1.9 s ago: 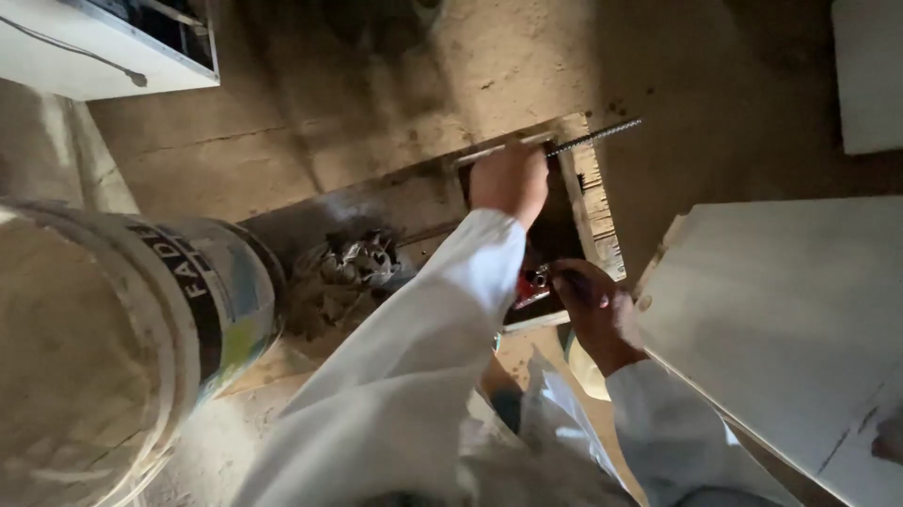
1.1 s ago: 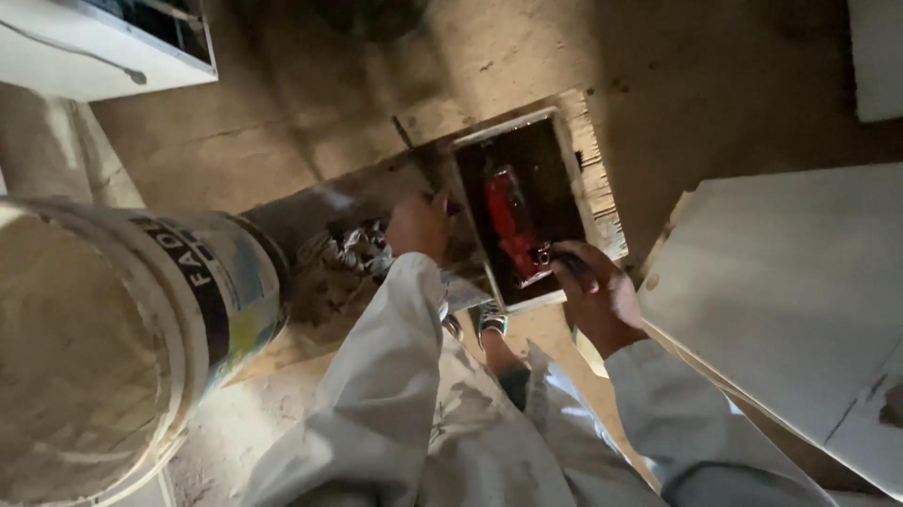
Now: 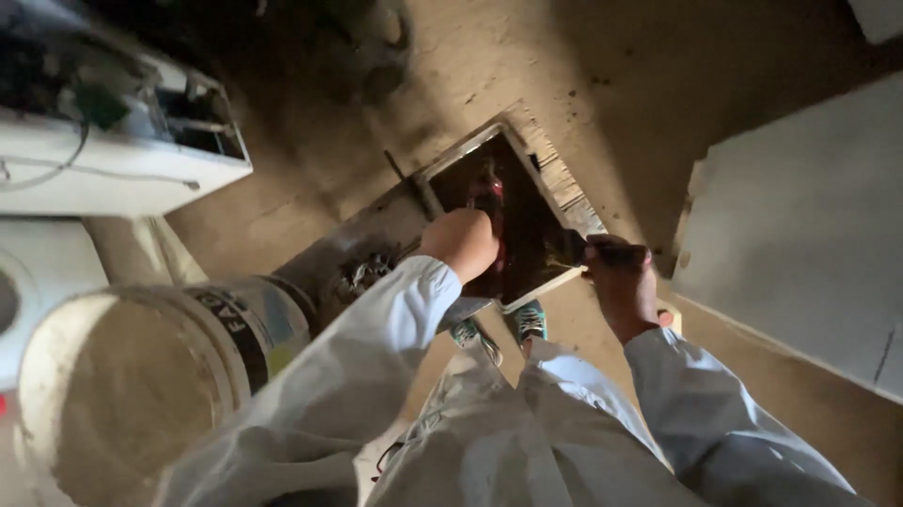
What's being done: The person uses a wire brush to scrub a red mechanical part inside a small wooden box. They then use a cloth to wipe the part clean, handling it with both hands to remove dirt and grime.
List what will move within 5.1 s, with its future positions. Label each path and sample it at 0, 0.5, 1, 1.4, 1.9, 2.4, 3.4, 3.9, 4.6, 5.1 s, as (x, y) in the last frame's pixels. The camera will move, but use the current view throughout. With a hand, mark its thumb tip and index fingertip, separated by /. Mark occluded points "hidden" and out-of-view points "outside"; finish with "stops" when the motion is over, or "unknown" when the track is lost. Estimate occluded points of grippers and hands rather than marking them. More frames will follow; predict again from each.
red cylindrical mechanical part: (488, 211) (504, 207) (483, 217) (479, 211) (488, 202) (484, 200) (462, 203) (435, 211) (415, 215) (409, 216)
blue-handled paintbrush: (598, 252) (576, 279) (560, 231) (556, 252) (482, 247) (509, 233) (473, 231) (474, 204) (483, 202) (504, 172)
left hand: (487, 239)/(479, 246) (474, 198)/(466, 214) (469, 195)/(469, 205) (462, 185)/(466, 180) (462, 174)/(461, 160) (449, 198)/(458, 146) (429, 219)/(431, 168) (433, 226)/(434, 171) stops
right hand: (585, 247)/(586, 236) (562, 273)/(570, 265) (547, 225)/(549, 221) (546, 242)/(556, 245) (469, 248)/(475, 232) (499, 239)/(504, 225) (468, 242)/(473, 227) (457, 205)/(462, 189) (480, 211)/(478, 198) (481, 160)/(506, 173)

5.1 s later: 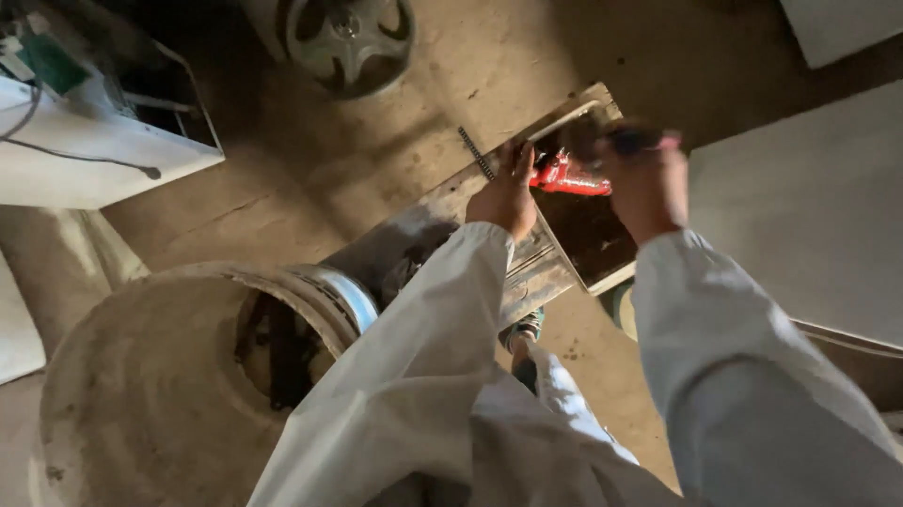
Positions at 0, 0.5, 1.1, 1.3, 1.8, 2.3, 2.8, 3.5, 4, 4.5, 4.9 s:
red cylindrical mechanical part: (569, 177) (569, 177) (569, 179) (571, 182) (560, 182) (556, 165) (548, 169) (584, 177) (575, 183) (585, 193) (580, 198)
blue-handled paintbrush: (621, 142) (610, 104) (645, 115) (616, 152) (611, 171) (611, 196) (595, 188) (632, 253) (663, 245) (661, 234) (648, 238)
left hand: (525, 197)/(528, 147) (528, 192)/(531, 145) (529, 184)/(535, 147) (528, 187)/(534, 148) (523, 194)/(532, 148) (510, 200)/(511, 143) (519, 189)/(508, 145) (576, 156)/(563, 160) (584, 192)/(567, 196) (606, 210)/(588, 222) (586, 211)/(583, 206)
right hand: (600, 129)/(617, 145) (601, 109)/(617, 112) (645, 119)/(648, 130) (603, 158)/(629, 137) (589, 177)/(583, 170) (587, 193)/(587, 191) (581, 193)/(590, 183) (619, 255)/(621, 244) (644, 241)/(652, 231) (647, 229)/(653, 242) (633, 242)/(634, 225)

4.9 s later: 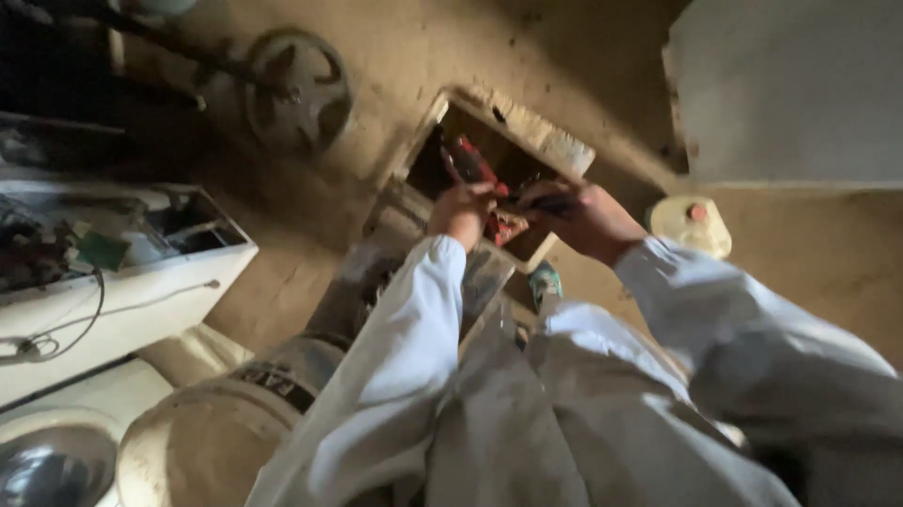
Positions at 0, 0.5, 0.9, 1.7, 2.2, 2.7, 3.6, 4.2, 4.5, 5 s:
blue-handled paintbrush: (538, 206) (554, 215) (536, 221) (550, 238) (578, 196) (542, 253) (567, 223) (546, 245) (548, 233) (512, 261)
left hand: (491, 194)/(494, 187) (499, 198)/(499, 191) (511, 189)/(512, 187) (508, 181)/(501, 180) (502, 178)/(491, 188) (499, 177)/(486, 178) (494, 171)/(483, 180) (493, 173)/(482, 179) (493, 170)/(481, 179) (496, 168)/(484, 161)
right hand: (524, 217)/(519, 199) (547, 228)/(542, 210) (524, 225)/(512, 209) (533, 251)/(526, 241) (560, 197)/(565, 185) (532, 259)/(533, 246) (556, 230)/(561, 215) (537, 252)/(541, 238) (542, 239)/(546, 226) (498, 280)/(504, 249)

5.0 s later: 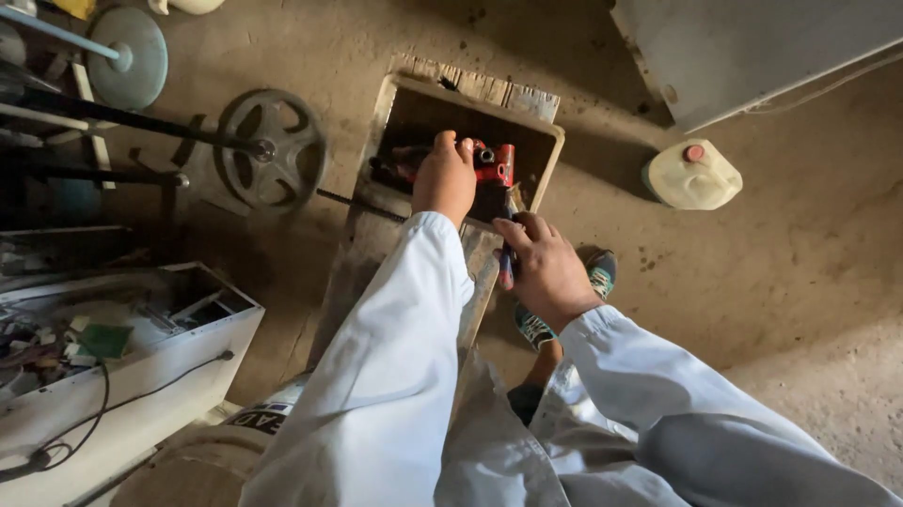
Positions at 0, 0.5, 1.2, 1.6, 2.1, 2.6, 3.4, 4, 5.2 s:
blue-handled paintbrush: (509, 237) (527, 233) stops
long thin wire brush: (378, 211) (379, 215) (325, 200) (569, 138) (538, 217) (539, 210) (538, 219) (544, 224) (539, 219)
left hand: (467, 142)/(454, 140) (377, 210)/(372, 206) (323, 200)/(309, 200) (535, 130)/(521, 137) (496, 182)/(475, 146) stops
right hand: (499, 259)/(496, 223) (553, 279)/(540, 222) (594, 260)/(588, 259) (578, 210)/(570, 143) (555, 277)/(551, 225) (556, 258)/(542, 230) (559, 260)/(545, 223) (559, 263)/(547, 225) (549, 254)/(542, 230)

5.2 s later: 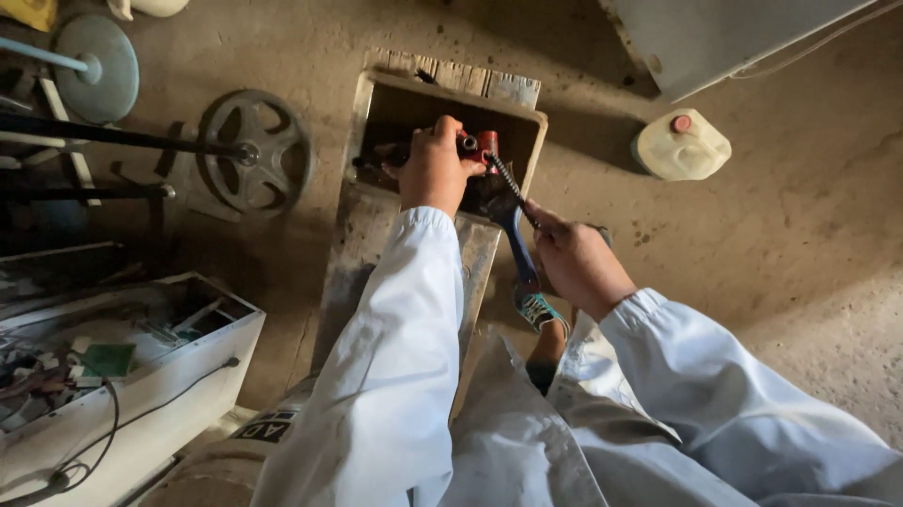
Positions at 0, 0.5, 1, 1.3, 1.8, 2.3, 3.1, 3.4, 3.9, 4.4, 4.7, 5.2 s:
blue-handled paintbrush: (512, 230) (512, 230) (512, 230) (512, 230) (512, 230) (512, 230) (512, 230) (512, 230) (512, 230) (517, 227) (525, 192) (515, 161)
long thin wire brush: (525, 208) (528, 216) (530, 206) (513, 209) (515, 199) (469, 184) (539, 136) (515, 130) (397, 249) (365, 239) stops
left hand: (482, 168)/(457, 133) (483, 167)/(458, 133) (476, 156)/(455, 128) (469, 147)/(457, 124) (468, 148)/(458, 131) (441, 151)/(446, 96) (456, 159)/(438, 116) (322, 212)/(304, 207) (392, 248)/(379, 252) (388, 293)/(383, 294) (418, 213)/(394, 188) (457, 174)/(432, 134)
right hand: (538, 243)/(530, 219) (538, 251)/(529, 221) (537, 228)/(530, 210) (536, 244)/(523, 223) (553, 210)/(523, 194) (514, 209)/(517, 203) (528, 149)/(535, 140) (494, 191)/(506, 195) (443, 280)/(441, 248) (517, 257)/(528, 207) (522, 207)/(526, 185) (500, 168)/(499, 149)

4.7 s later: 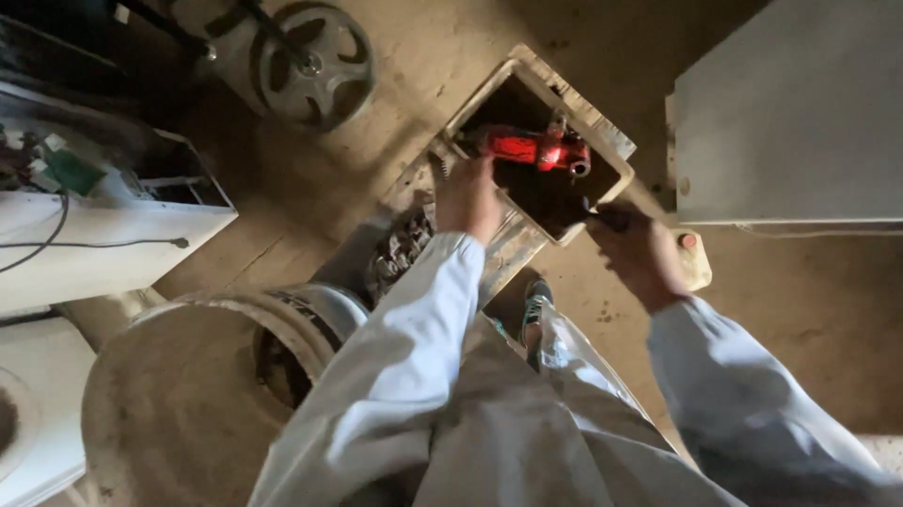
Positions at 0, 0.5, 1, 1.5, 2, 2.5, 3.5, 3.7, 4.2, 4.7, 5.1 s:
blue-handled paintbrush: (600, 217) (605, 190) (570, 190) (577, 173) (568, 209) (584, 149) (608, 136) (611, 144) (588, 182) (640, 167) (627, 178)
left hand: (502, 189)/(493, 159) (529, 179)/(530, 136) (522, 165)/(531, 138) (530, 182)/(535, 132) (533, 177)/(537, 129) (536, 172)/(538, 130) (535, 177)/(540, 130) (530, 172)/(537, 132) (534, 176)/(538, 130) (530, 167)/(539, 132) (531, 176)/(537, 133)
right hand: (591, 228)/(597, 213) (589, 190)/(595, 174) (553, 203)/(551, 186) (568, 182)/(567, 165) (555, 215)/(565, 205) (563, 160)/(565, 146) (588, 146)/(599, 142) (583, 144)/(607, 157) (572, 189)/(576, 182) (630, 172)/(626, 168) (612, 178)/(615, 184)

